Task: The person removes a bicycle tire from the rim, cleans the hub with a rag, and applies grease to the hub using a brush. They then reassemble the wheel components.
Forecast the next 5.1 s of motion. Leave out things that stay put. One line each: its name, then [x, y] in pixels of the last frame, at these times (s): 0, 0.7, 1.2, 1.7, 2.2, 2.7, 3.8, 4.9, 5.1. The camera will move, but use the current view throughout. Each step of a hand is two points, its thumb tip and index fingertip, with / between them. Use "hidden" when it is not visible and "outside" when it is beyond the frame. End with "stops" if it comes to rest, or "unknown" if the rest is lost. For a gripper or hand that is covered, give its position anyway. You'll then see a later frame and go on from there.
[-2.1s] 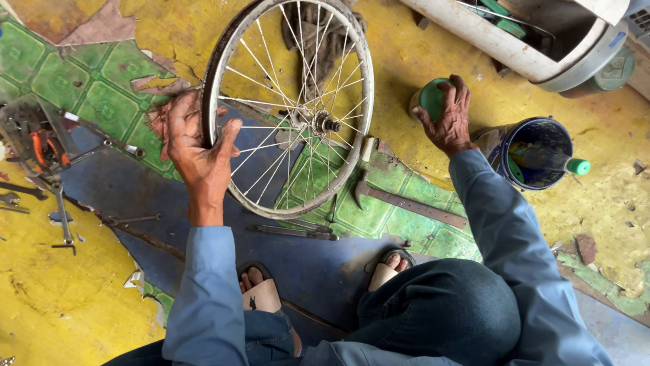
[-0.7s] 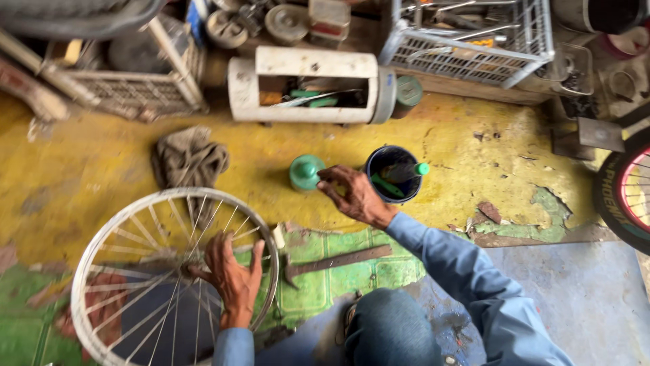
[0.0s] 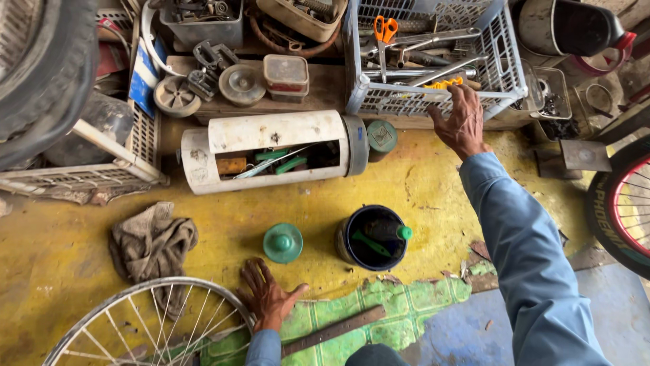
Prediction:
silver spoked bicycle wheel rim: [157, 341] [157, 341] [157, 341] [157, 341] [157, 341] [157, 341] [160, 354] [177, 334] [184, 326]
small dark brush: hidden hidden hidden hidden [311, 168] [182, 271] [225, 339] [247, 340] [236, 344]
left hand: [310, 286]/[256, 254] [317, 296]/[261, 260] [318, 293]/[262, 256] [319, 290]/[263, 252] [293, 289]/[265, 254] [187, 292]/[192, 286] outside [95, 363]/outside [107, 350]/[51, 364]
right hand: [429, 110]/[450, 87] [352, 176]/[343, 166] [330, 150]/[317, 147] [317, 143]/[302, 148] [313, 164]/[316, 164] [192, 266]/[198, 247] [235, 345]/[230, 337] [260, 346]/[242, 341] [268, 352]/[233, 353]

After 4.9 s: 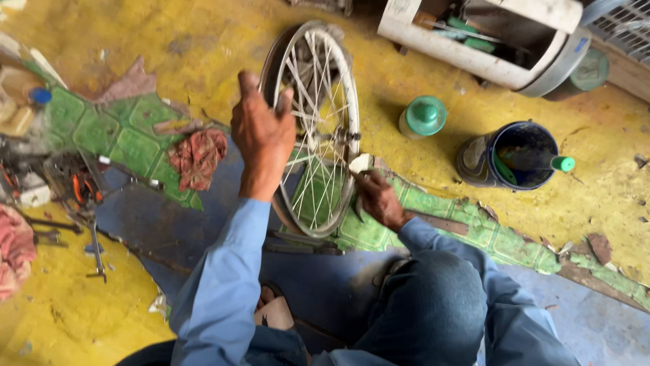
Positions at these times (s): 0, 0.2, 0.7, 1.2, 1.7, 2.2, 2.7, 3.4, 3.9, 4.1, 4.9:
silver spoked bicycle wheel rim: [313, 132] [322, 129] [311, 129] [309, 130] [319, 129] [325, 127] [324, 125] [325, 125] [340, 130] [350, 130] [387, 115]
small dark brush: [353, 174] [345, 170] [345, 204] [335, 224] [356, 155] [336, 165] [331, 210] [344, 135] [338, 162] [364, 167] hidden
left hand: [287, 92]/[257, 80] [301, 87]/[270, 68] [283, 83]/[256, 71] [277, 83]/[248, 72] [297, 85]/[266, 65] [310, 84]/[277, 54] [302, 79]/[270, 48] [303, 84]/[278, 58] [325, 94]/[294, 62] [339, 96]/[320, 64] [365, 139]/[358, 93]
right hand: [359, 186]/[351, 171] [362, 194]/[343, 173] [351, 215]/[340, 200] [348, 232]/[333, 216] [365, 172]/[359, 157] [347, 203]/[333, 180] [348, 213]/[323, 203] [349, 158]/[345, 139] [345, 175]/[340, 156] [364, 174]/[360, 164] [383, 148]/[375, 143]

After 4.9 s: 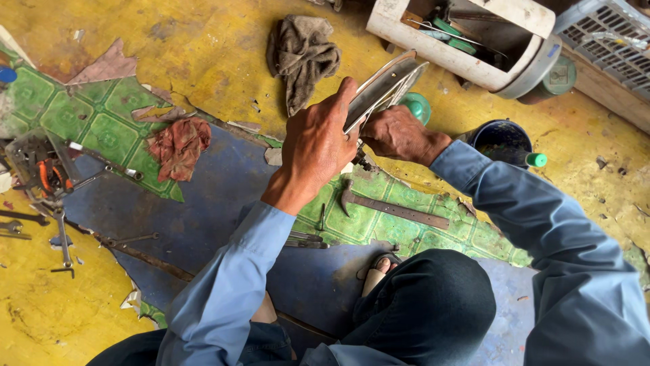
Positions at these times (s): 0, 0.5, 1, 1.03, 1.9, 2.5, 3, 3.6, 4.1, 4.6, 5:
silver spoked bicycle wheel rim: [376, 107] [377, 109] [361, 107] [356, 107] [311, 122] [306, 120] [307, 119] [304, 119] [311, 120] stops
small dark brush: hidden hidden [362, 122] [362, 121] [345, 105] [338, 128] [340, 126] [352, 114] [340, 121] [351, 97] [346, 106]
left hand: [356, 127]/[351, 80] [362, 136]/[360, 84] [343, 131]/[339, 81] [340, 129]/[333, 78] [285, 89]/[268, 72] [270, 87]/[252, 70] [272, 84]/[256, 69] [268, 83]/[251, 69] [281, 82]/[266, 61] [293, 83]/[280, 60] [295, 81]/[281, 59]
right hand: [370, 140]/[363, 135] [371, 145]/[359, 138] [376, 132]/[365, 129] [380, 131]/[369, 126] [361, 123]/[341, 109] [352, 136]/[338, 123] [356, 137]/[339, 122] [356, 125]/[339, 115] [354, 128]/[338, 115] [373, 114]/[351, 100] [367, 125]/[340, 110]

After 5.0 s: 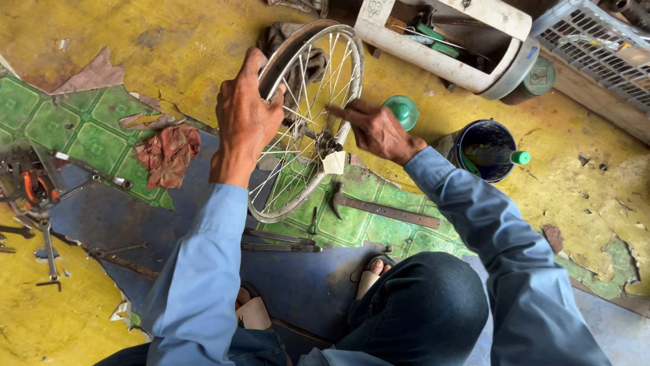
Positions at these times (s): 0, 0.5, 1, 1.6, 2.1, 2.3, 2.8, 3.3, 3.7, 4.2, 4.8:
silver spoked bicycle wheel rim: [304, 123] [303, 124] [302, 122] [304, 126] [308, 124] [315, 127] [339, 139] [340, 137] [331, 132] [321, 127] [427, 233]
small dark brush: [333, 110] [331, 117] [343, 103] [340, 128] [353, 182] [347, 187] [345, 195] [344, 202] [380, 185] [454, 203] outside
left hand: [282, 85]/[267, 64] [280, 87]/[266, 65] [280, 82]/[264, 61] [280, 90]/[267, 69] [287, 93]/[271, 60] [299, 95]/[283, 61] [338, 110]/[331, 83] [336, 105]/[324, 88] [328, 104]/[316, 79] [308, 136]/[295, 128] [391, 253]/[344, 222]
right hand: [355, 128]/[328, 114] [340, 121]/[330, 113] [345, 119]/[335, 112] [352, 141]/[337, 124] [358, 186]/[356, 180] [352, 189]/[348, 181] [351, 202]/[345, 189] [353, 210]/[347, 202] [388, 194]/[381, 185] [460, 214]/[465, 205] outside

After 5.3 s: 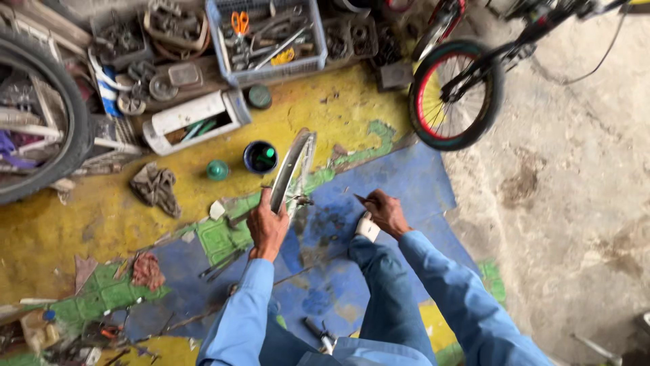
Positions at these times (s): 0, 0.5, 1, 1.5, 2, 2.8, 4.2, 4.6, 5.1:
silver spoked bicycle wheel rim: [294, 185] [344, 119] [340, 100] [330, 102] [333, 92] [332, 103] [338, 112] [331, 117] [318, 113]
small dark brush: [362, 200] [374, 168] hidden hidden hidden hidden [359, 103] [363, 93] [339, 116]
small clear cup of dark oil: hidden hidden [414, 26] [414, 26] [414, 25] [386, 63] [356, 102] stops
left hand: [283, 200]/[272, 190] [337, 136]/[327, 122] [333, 114]/[327, 107] [324, 97]/[318, 90] [326, 100]/[321, 90] [331, 89]/[324, 83] [336, 121]/[330, 114] [329, 106]/[323, 102] [308, 93]/[302, 90]
right hand: [366, 202]/[368, 199] [373, 166]/[371, 164] [366, 140]/[365, 134] [403, 35]/[405, 33] [404, 32]/[406, 29] [385, 74]/[387, 74] [357, 102]/[359, 98] [372, 88]/[371, 89] [343, 119]/[344, 116]

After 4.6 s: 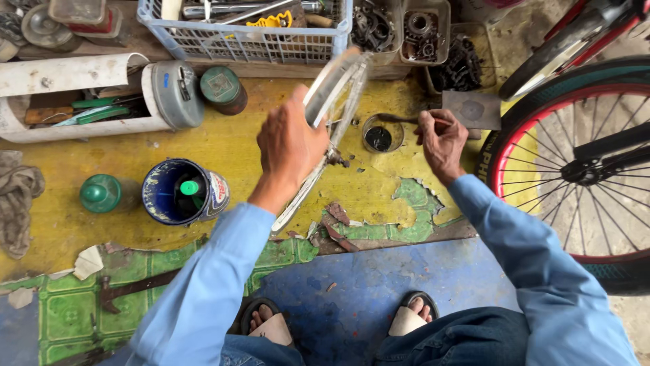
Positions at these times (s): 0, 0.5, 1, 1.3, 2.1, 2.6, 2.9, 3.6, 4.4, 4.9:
silver spoked bicycle wheel rim: [320, 142] [300, 129] [295, 129] [291, 129] [290, 132] [285, 136] [282, 137] [294, 138] [286, 141] [300, 161]
small dark brush: [402, 119] [343, 147] [329, 165] [332, 142] [339, 126] [339, 131] [341, 136] [341, 146] [396, 138] [379, 149]
left hand: [321, 116]/[310, 104] [286, 81]/[274, 73] [274, 82]/[263, 75] [270, 84]/[258, 78] [263, 94]/[253, 93] [248, 113]/[237, 109] [242, 116]/[234, 112] [260, 115]/[244, 116] [280, 178]/[237, 156] [291, 103]/[251, 68]
right hand: [422, 112]/[420, 116] [349, 155]/[352, 149] [337, 180]/[341, 172] [338, 157]/[341, 153] [364, 107]/[362, 122] [364, 115]/[361, 129] [358, 128]/[355, 134] [367, 130]/[364, 139] [399, 137]/[400, 132] [392, 143]/[392, 143]

